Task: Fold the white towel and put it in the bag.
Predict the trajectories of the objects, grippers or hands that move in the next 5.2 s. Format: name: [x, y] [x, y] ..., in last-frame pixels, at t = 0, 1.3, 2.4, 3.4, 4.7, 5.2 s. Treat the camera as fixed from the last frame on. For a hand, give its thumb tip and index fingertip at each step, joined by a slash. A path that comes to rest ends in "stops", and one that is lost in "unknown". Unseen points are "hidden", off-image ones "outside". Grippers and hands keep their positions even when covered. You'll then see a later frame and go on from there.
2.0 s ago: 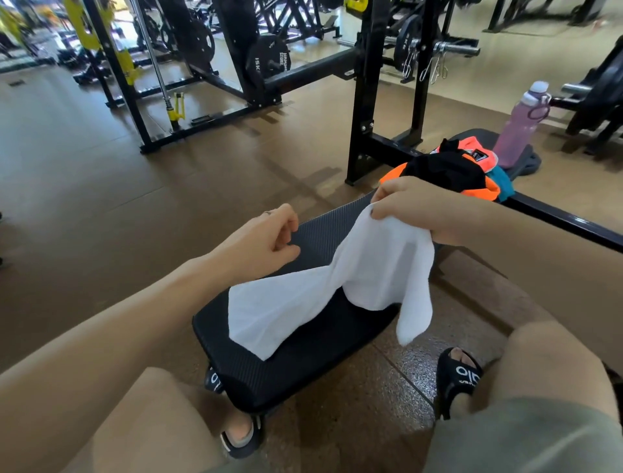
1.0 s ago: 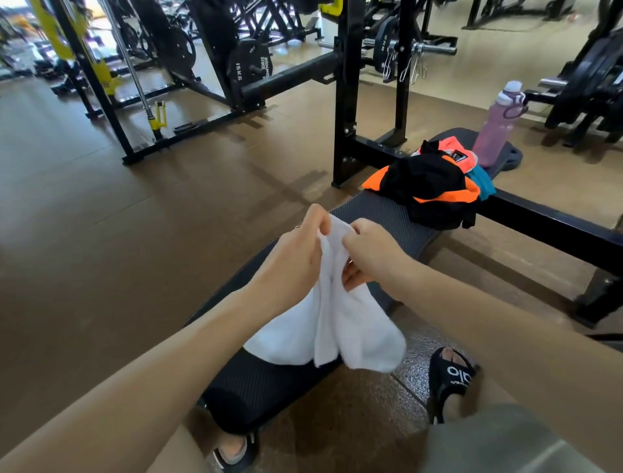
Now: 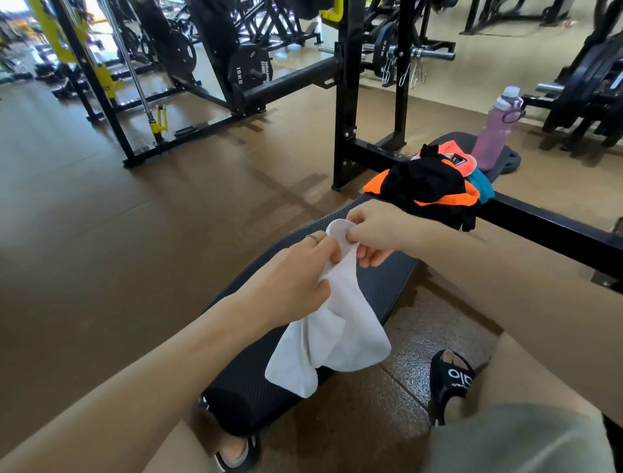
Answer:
white towel: [333, 317] [322, 258] [260, 288] [299, 298] [313, 247] [304, 242]
left hand: [323, 274]/[336, 257] [252, 239]/[258, 238] [276, 216]/[283, 220] [289, 236]/[290, 232] [228, 268]/[230, 265] [212, 251]/[208, 252]
right hand: [359, 233]/[351, 242] [404, 189]/[399, 198] [290, 226]/[293, 221] [297, 225]/[302, 223] [381, 170]/[368, 167] [400, 158]/[393, 152]

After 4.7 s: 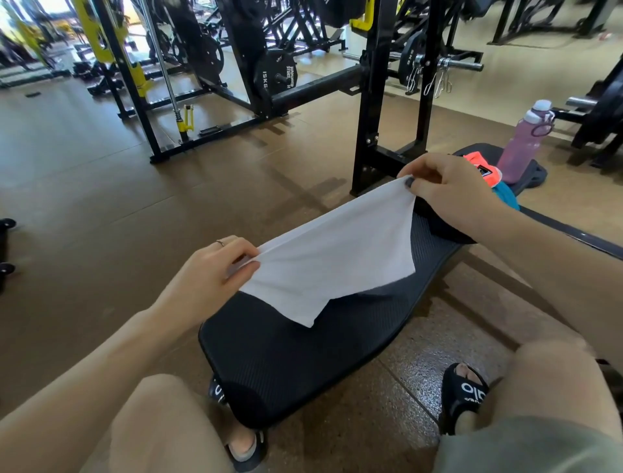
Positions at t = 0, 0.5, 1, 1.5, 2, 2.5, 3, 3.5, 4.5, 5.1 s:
white towel: [339, 249] [331, 244] [329, 243] [303, 211] [326, 292] [327, 298] [327, 295] [322, 303] [354, 292] [357, 290]
left hand: [255, 264]/[258, 261] [244, 247]/[240, 248] [232, 235]/[222, 245] [222, 210]/[223, 209] [294, 360]/[291, 363] [280, 309]/[280, 297] [253, 273]/[252, 267] [237, 285]/[247, 286] [318, 238]/[318, 243] [320, 237]/[320, 241]
right hand: [411, 178]/[398, 174] [430, 167]/[424, 161] [419, 179]/[416, 174] [395, 173]/[386, 171] [424, 314]/[409, 302] [317, 374]/[314, 365] [305, 391]/[290, 372] [321, 405]/[315, 406] [413, 292]/[413, 302] [413, 284]/[417, 294]

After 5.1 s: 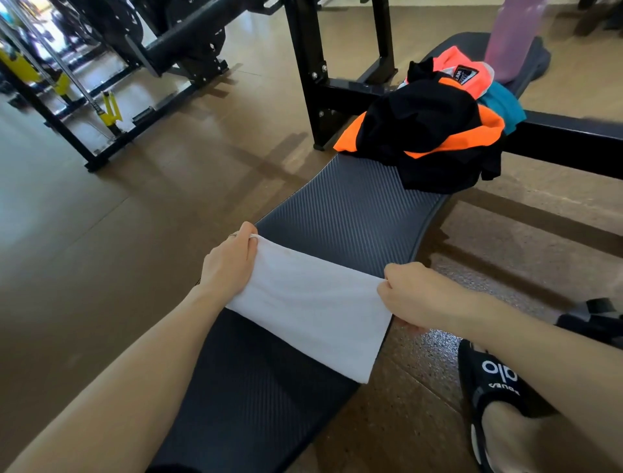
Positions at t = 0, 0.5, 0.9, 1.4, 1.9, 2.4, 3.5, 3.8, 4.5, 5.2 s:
white towel: [310, 304] [311, 302] [310, 302] [311, 301] [290, 305] [294, 328] [277, 311] [275, 310] [270, 302] [271, 292]
left hand: [248, 237]/[252, 241] [247, 236]/[250, 241] [248, 234]/[250, 239] [308, 288]/[300, 254] [360, 389]/[331, 316] [318, 419]/[315, 394] [261, 338]/[259, 345] [255, 363]/[269, 350] [260, 346]/[259, 338] [245, 313]/[239, 304]
right hand: [385, 281]/[393, 294] [394, 277]/[394, 289] [385, 276]/[389, 284] [354, 293]/[335, 261] [345, 342]/[336, 288] [377, 377]/[325, 351] [323, 304]/[333, 297] [333, 309]/[321, 304] [321, 308]/[316, 304] [307, 276]/[305, 256]

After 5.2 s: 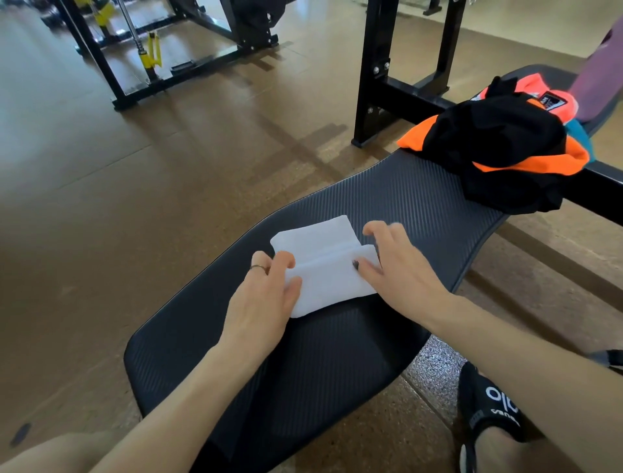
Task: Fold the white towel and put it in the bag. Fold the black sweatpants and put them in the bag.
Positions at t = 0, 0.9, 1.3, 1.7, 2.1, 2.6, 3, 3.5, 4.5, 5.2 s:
white towel: [323, 265] [318, 274] [327, 305] [396, 379] outside outside outside hidden hidden hidden
black and orange garment: [501, 146] [501, 146] [501, 146] [501, 146] [501, 146] [501, 146] [501, 146] [501, 146] [395, 249] [320, 291]
left hand: [292, 280]/[289, 269] [284, 267]/[289, 268] [307, 308]/[289, 311] [373, 365]/[355, 367] outside outside outside outside [310, 320]/[320, 300] [252, 350]/[256, 294]
right hand: [362, 258]/[364, 238] [339, 251]/[344, 247] [347, 273]/[351, 266] [445, 377]/[431, 271] outside outside outside outside [325, 327]/[299, 306] [344, 325]/[336, 323]

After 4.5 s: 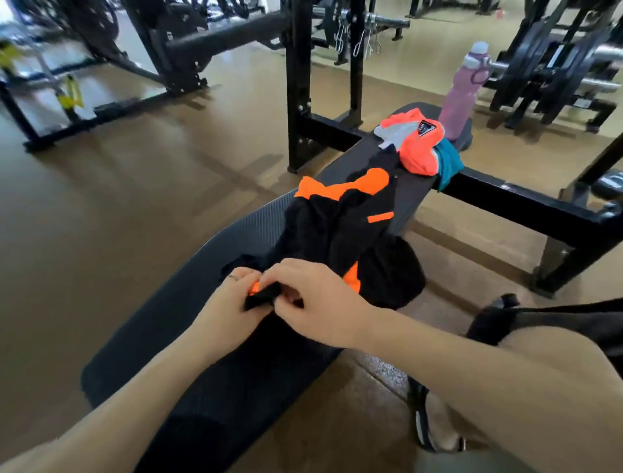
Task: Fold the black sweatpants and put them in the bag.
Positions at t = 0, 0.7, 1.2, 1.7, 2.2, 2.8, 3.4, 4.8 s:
black and orange garment: [331, 239] [276, 285] [279, 302] [289, 304] [273, 308] [269, 315] [271, 309] [283, 291]
left hand: [270, 305]/[276, 287] [221, 338]/[219, 290] [198, 312]/[193, 306] [308, 242]/[309, 220] [272, 248]/[261, 230] [281, 266]/[256, 240] [248, 257]/[230, 236] [347, 227]/[345, 203]
right hand: [283, 299]/[260, 286] [299, 305]/[292, 304] [364, 234]/[364, 220] [356, 221]/[358, 198] [307, 240]/[313, 243] [320, 242]/[333, 234] [370, 231]/[365, 210] [387, 216]/[393, 208]

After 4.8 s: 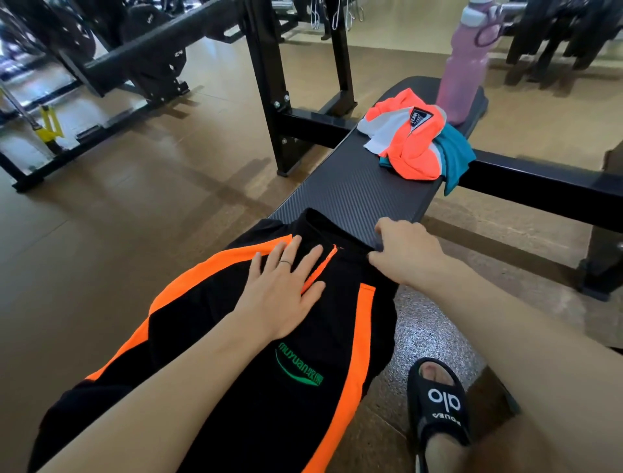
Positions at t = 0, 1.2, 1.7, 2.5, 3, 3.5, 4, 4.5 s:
black and orange garment: [258, 356] [244, 366] [224, 399] [195, 458] [216, 432] [215, 435] [206, 442] [210, 425]
left hand: [321, 279]/[317, 242] [309, 338]/[300, 288] outside outside outside outside outside outside
right hand: [374, 254]/[382, 239] [371, 293]/[387, 284] outside outside outside outside outside outside

